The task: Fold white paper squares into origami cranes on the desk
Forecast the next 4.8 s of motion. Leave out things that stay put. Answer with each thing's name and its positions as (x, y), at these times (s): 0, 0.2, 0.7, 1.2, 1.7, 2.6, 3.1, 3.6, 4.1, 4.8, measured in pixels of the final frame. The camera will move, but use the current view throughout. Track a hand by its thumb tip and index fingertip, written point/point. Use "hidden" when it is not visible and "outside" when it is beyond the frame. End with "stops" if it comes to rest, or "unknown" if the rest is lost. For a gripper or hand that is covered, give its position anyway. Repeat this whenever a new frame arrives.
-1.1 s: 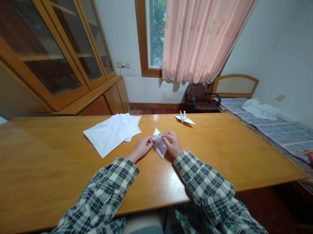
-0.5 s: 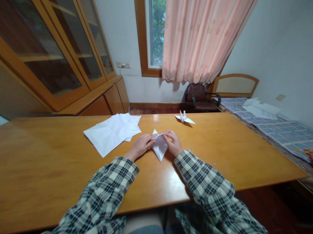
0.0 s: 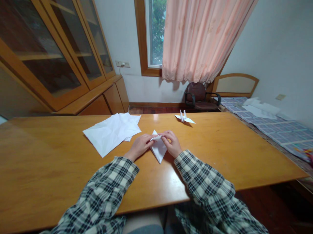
left hand: (154, 141)/(158, 137) (153, 140)/(157, 137) (152, 140)/(155, 139) (151, 140)/(157, 135) (147, 138)/(153, 134) (150, 139)/(156, 135) (154, 140)/(157, 137) (151, 138)/(153, 137) (151, 138)/(153, 137) (156, 140)/(158, 136)
right hand: (162, 137)/(158, 135) (162, 138)/(157, 134) (162, 140)/(157, 137) (164, 136)/(159, 134) (165, 136)/(164, 132) (163, 139)/(161, 137) (166, 138)/(162, 137) (164, 137)/(160, 133) stops

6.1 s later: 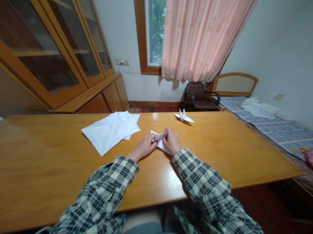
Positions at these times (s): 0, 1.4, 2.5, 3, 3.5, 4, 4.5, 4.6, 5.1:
left hand: (156, 142)/(157, 142) (153, 143)/(157, 137) (153, 146)/(161, 137) (159, 150)/(161, 136) (160, 150)/(161, 136) (155, 149)/(160, 138) stops
right hand: (165, 137)/(164, 132) (162, 141)/(159, 139) (162, 140)/(159, 140) (161, 142)/(158, 140) (162, 142)/(160, 141) (161, 143)/(157, 143) (159, 145)/(157, 144) stops

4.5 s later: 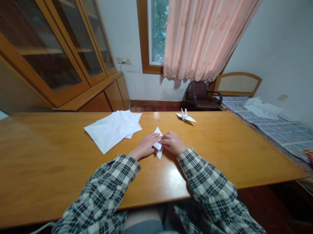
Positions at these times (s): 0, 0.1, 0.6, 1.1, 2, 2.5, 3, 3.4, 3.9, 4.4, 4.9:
left hand: (156, 147)/(161, 137) (156, 147)/(162, 137) (156, 147)/(162, 137) (157, 148)/(162, 137) (157, 147)/(162, 137) (158, 148)/(162, 137) (157, 145)/(162, 137) (158, 143)/(162, 137) (158, 140)/(161, 139) (154, 139)/(154, 138) (153, 139)/(153, 128)
right hand: (161, 144)/(158, 143) (161, 144)/(159, 143) (160, 145)/(159, 144) (160, 145)/(159, 145) (159, 147)/(157, 148) (158, 154)/(154, 150) (157, 150)/(156, 148) (161, 143)/(159, 136) (164, 139)/(163, 139) (163, 140)/(164, 142) (162, 140)/(165, 142)

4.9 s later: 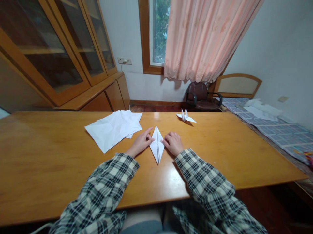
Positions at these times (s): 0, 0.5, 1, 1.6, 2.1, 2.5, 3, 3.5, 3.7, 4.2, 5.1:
left hand: (154, 139)/(153, 128) (154, 140)/(155, 134) (154, 142)/(153, 142) (155, 143)/(153, 141) (152, 142)/(153, 141) (151, 142)/(155, 136) (153, 139)/(157, 135) (155, 139)/(157, 134) (161, 146)/(156, 134) (162, 148)/(156, 135) (160, 151)/(160, 138)
right hand: (162, 140)/(165, 142) (161, 142)/(165, 141) (161, 141)/(164, 142) (157, 142)/(162, 142) (161, 142)/(165, 142) (163, 140)/(166, 141) (163, 141)/(165, 140) (162, 141)/(165, 140) (162, 141)/(165, 140) (164, 142)/(166, 141) (169, 143)/(162, 141)

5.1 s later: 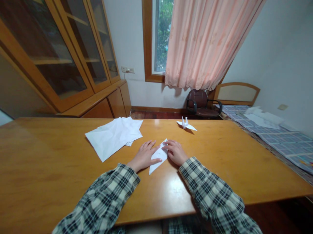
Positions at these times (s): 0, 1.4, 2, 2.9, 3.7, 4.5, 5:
partly folded white origami paper: (159, 155) (160, 148) (160, 148) (160, 149) (161, 151) stops
left hand: (160, 161)/(160, 146) (155, 151)/(161, 147) (156, 152)/(161, 147) (159, 157)/(159, 153) (160, 159)/(162, 152) (160, 155)/(159, 156) (159, 153)/(157, 154)
right hand: (169, 151)/(162, 149) (167, 151)/(161, 142) (165, 154)/(161, 145) (164, 155)/(163, 153) (165, 157)/(163, 154) (165, 155)/(164, 155) (164, 152)/(166, 153)

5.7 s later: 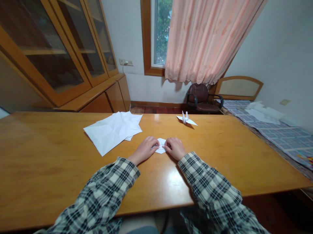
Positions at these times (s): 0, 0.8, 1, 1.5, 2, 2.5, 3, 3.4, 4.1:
left hand: (158, 147)/(158, 147) (154, 147)/(157, 144) (154, 148)/(156, 144) (156, 145)/(157, 145) (159, 144)/(158, 139) (159, 144)/(159, 139) (155, 143)/(159, 140) (154, 143)/(158, 141) (154, 144)/(158, 143)
right hand: (163, 147)/(166, 147) (165, 147)/(166, 147) (165, 147)/(167, 147) (164, 142)/(164, 139) (163, 142)/(161, 140) (164, 142)/(161, 140) (164, 142)/(162, 141) stops

